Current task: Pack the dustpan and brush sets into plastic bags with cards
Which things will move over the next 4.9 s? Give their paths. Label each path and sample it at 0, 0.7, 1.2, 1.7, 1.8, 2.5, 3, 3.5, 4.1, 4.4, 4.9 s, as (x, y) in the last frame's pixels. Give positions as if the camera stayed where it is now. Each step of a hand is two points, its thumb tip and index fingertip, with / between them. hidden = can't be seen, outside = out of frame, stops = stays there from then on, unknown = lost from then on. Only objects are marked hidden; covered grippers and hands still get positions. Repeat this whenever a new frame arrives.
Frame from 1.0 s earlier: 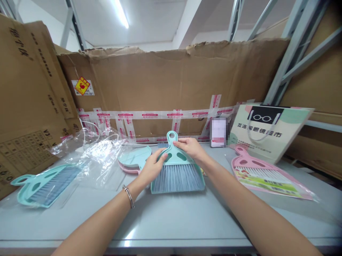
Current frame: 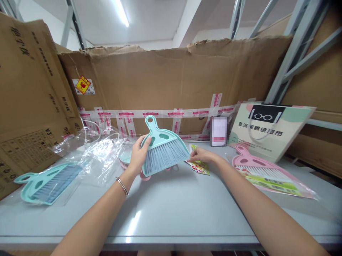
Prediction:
teal dustpan: (163, 148) (161, 144) (160, 141) (164, 144) (165, 144) (179, 142) (177, 146) (167, 162) (164, 164) (172, 149) (179, 144)
teal hand brush: (162, 144) (159, 139) (158, 136) (162, 139) (163, 139) (176, 137) (174, 141) (162, 158) (162, 159) (170, 144) (176, 140)
yellow-green label card: (197, 164) (165, 146) (165, 145) (168, 146) (169, 146) (182, 143) (181, 145) (170, 160) (167, 160) (176, 151) (185, 146)
clear plastic bag: (102, 158) (102, 158) (102, 158) (102, 158) (102, 158) (102, 152) (113, 138) (148, 140) (163, 140) (168, 139) (176, 137)
left hand: (150, 137)/(152, 136) (149, 136)/(150, 136) (152, 138)/(148, 132) (160, 144)/(152, 135) (162, 144)/(153, 135) (117, 165)/(114, 159) (117, 140)/(120, 142) (149, 143)/(147, 141) (165, 148)/(169, 147) (154, 139)/(144, 125) (170, 148)/(170, 145)
right hand: (187, 162)/(193, 158) (167, 146)/(171, 151) (165, 147)/(170, 154) (168, 148)/(169, 145) (168, 149)/(169, 146) (181, 146)/(182, 142) (180, 148)/(180, 142) (171, 159)/(169, 156) (169, 161)/(168, 157) (176, 154)/(177, 147) (181, 150)/(183, 144)

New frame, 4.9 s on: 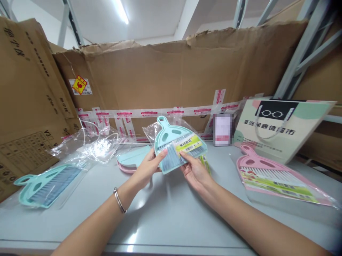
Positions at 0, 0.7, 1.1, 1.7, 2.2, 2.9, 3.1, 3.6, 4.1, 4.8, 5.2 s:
teal dustpan: (177, 145) (172, 148) (171, 154) (170, 152) (173, 152) (176, 155) (173, 150) (171, 147) (170, 154) (170, 155) (173, 151)
teal hand brush: (175, 141) (171, 144) (170, 148) (170, 147) (173, 147) (175, 150) (173, 147) (171, 144) (169, 148) (168, 150) (172, 147)
yellow-green label card: (184, 147) (170, 152) (170, 155) (167, 155) (171, 153) (173, 154) (165, 147) (164, 142) (171, 152) (172, 152) (174, 149)
clear plastic bag: (172, 140) (168, 140) (167, 148) (167, 148) (171, 149) (173, 152) (170, 148) (167, 145) (169, 151) (169, 154) (172, 150)
left hand: (168, 150)/(168, 146) (165, 152)/(159, 144) (159, 153)/(157, 149) (155, 156)/(154, 145) (158, 155)/(156, 147) (161, 158)/(161, 152) (153, 153)/(154, 148) (151, 151)/(150, 145) (159, 155)/(157, 146) (163, 152)/(161, 149) (163, 163)/(164, 148)
right hand: (180, 152)/(183, 145) (184, 146)/(188, 142) (181, 158)/(178, 148) (181, 157)/(182, 145) (185, 146)/(191, 150) (191, 143)/(198, 150) (191, 142)/(197, 149) (191, 142)/(196, 146) (188, 148)/(188, 146) (184, 152)/(185, 150) (187, 151)/(189, 147)

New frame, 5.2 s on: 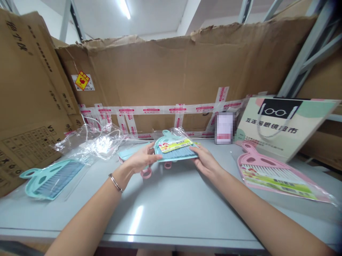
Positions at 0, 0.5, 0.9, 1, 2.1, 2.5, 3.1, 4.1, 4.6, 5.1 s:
teal dustpan: (175, 147) (171, 141) (176, 148) (176, 148) (189, 133) (180, 135) (174, 133) (238, 159) (271, 172) (266, 169)
teal hand brush: (173, 143) (170, 138) (175, 146) (175, 146) (186, 128) (178, 129) (173, 130) (230, 152) (268, 166) (259, 160)
yellow-green label card: (175, 145) (171, 138) (173, 143) (175, 143) (189, 135) (180, 134) (174, 141) (239, 163) (274, 174) (270, 172)
clear plastic bag: (175, 145) (171, 142) (176, 149) (176, 149) (188, 138) (180, 136) (174, 134) (234, 159) (271, 174) (261, 170)
teal dustpan: (130, 151) (130, 151) (130, 151) (130, 151) (130, 151) (130, 151) (130, 151) (130, 151) (139, 152) (140, 152)
left hand: (165, 158)/(165, 144) (157, 144)/(152, 143) (162, 150)/(160, 147) (162, 151)/(160, 147) (162, 161)/(159, 129) (165, 156)/(164, 144) (161, 147)/(147, 129) (145, 134)/(150, 134) (138, 145)/(144, 142) (139, 163)/(148, 155)
right hand: (188, 148)/(190, 144) (189, 145)/(191, 141) (192, 147)/(192, 144) (196, 147)/(194, 141) (207, 153)/(208, 145) (199, 155)/(198, 145) (188, 152)/(199, 133) unknown

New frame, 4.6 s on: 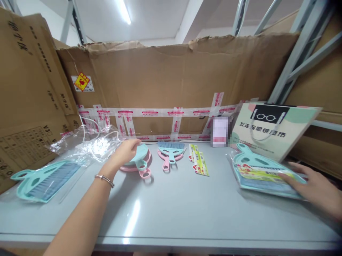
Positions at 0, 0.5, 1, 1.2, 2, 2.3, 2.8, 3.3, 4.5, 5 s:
teal dustpan: (263, 173) (256, 167) stops
yellow-green label card: (266, 175) (257, 168) stops
clear plastic bag: (263, 174) (256, 168) stops
teal dustpan: (138, 154) (139, 154) (138, 155) (153, 187) (143, 134) (142, 134) (154, 148) (173, 163) (162, 147) (162, 147)
teal hand brush: (172, 150) (172, 150) (172, 150) (172, 150) (167, 152) (171, 144) (181, 152) (172, 159) (161, 144) (161, 144)
left hand: (137, 146)/(143, 144) (137, 164)/(146, 157) (127, 134)/(120, 142) (142, 143)/(133, 155) (131, 132)/(130, 128) (131, 132)/(131, 129) (147, 141)/(149, 131) (165, 149)/(167, 144) (150, 138)/(150, 134) (151, 138)/(151, 136)
right hand: (278, 172)/(282, 169) (273, 155)/(283, 141) (189, 138)/(184, 130) (165, 169)/(157, 155) (178, 157)/(168, 159) (177, 144)/(171, 147) (179, 125)/(182, 122) (169, 135)/(170, 132) (194, 146)/(196, 144) (196, 155)/(203, 152)

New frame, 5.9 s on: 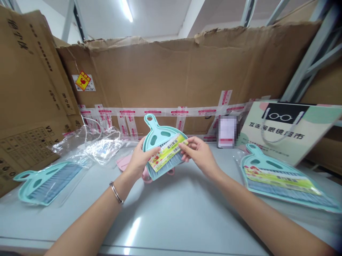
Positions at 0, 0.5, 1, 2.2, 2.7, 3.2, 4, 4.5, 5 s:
teal dustpan: (164, 148) (172, 148) (169, 159) (177, 152) (180, 144) (174, 146) (171, 145) (172, 143) (170, 137)
teal hand brush: (161, 143) (169, 143) (165, 154) (173, 144) (177, 140) (173, 141) (171, 142) (171, 140) (168, 132)
yellow-green label card: (167, 153) (171, 152) (170, 160) (172, 157) (181, 147) (174, 152) (170, 146) (171, 143) (170, 138)
clear plastic bag: (102, 149) (102, 149) (97, 151) (165, 137) (171, 134) (170, 135) (171, 146) (172, 148) (170, 142)
left hand: (161, 146)/(154, 136) (153, 140)/(150, 131) (116, 151)/(114, 149) (165, 153)/(168, 154) (156, 140)/(149, 133) (172, 154)/(166, 145) (158, 151)/(156, 148) (158, 146)/(153, 148) (160, 157)/(161, 144)
right hand: (179, 143)/(188, 145) (176, 150)/(176, 149) (175, 156)/(175, 154) (179, 154)/(181, 149) (184, 150)/(187, 148) (187, 146)/(190, 142) (184, 152)/(181, 147) (184, 153)/(186, 148) (185, 149)/(185, 148)

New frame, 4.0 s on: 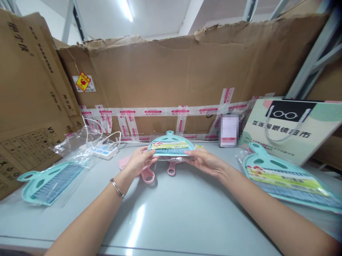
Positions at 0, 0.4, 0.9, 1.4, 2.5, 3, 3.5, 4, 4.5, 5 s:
teal dustpan: (171, 145) (172, 143) (169, 137) (171, 132) (171, 137) (227, 153) (274, 167) (262, 164) (273, 167) (273, 167)
teal hand brush: (170, 142) (171, 140) (167, 132) (169, 128) (170, 133) (225, 148) (271, 160) (260, 157) (268, 160) (268, 160)
yellow-green label card: (169, 146) (170, 143) (169, 139) (170, 140) (170, 148) (227, 160) (274, 171) (263, 168) (272, 170) (272, 170)
clear plastic bag: (170, 146) (171, 148) (169, 142) (171, 134) (171, 139) (228, 155) (273, 168) (262, 165) (272, 169) (272, 169)
pink dustpan: (131, 164) (131, 164) (131, 164) (131, 164) (131, 164) (131, 164) (131, 164) (140, 161) (142, 153) (139, 136)
left hand: (157, 151)/(156, 148) (158, 146)/(153, 148) (159, 157)/(160, 144) (157, 146)/(156, 137) (150, 145)/(149, 135) (150, 140)/(156, 138) (140, 135)/(144, 136) (144, 151)/(150, 150) (138, 165)/(149, 168) (139, 136)/(139, 132)
right hand: (184, 152)/(181, 147) (184, 152)/(186, 148) (185, 149)/(185, 148) (183, 148)/(193, 134) (188, 143)/(191, 147) unknown

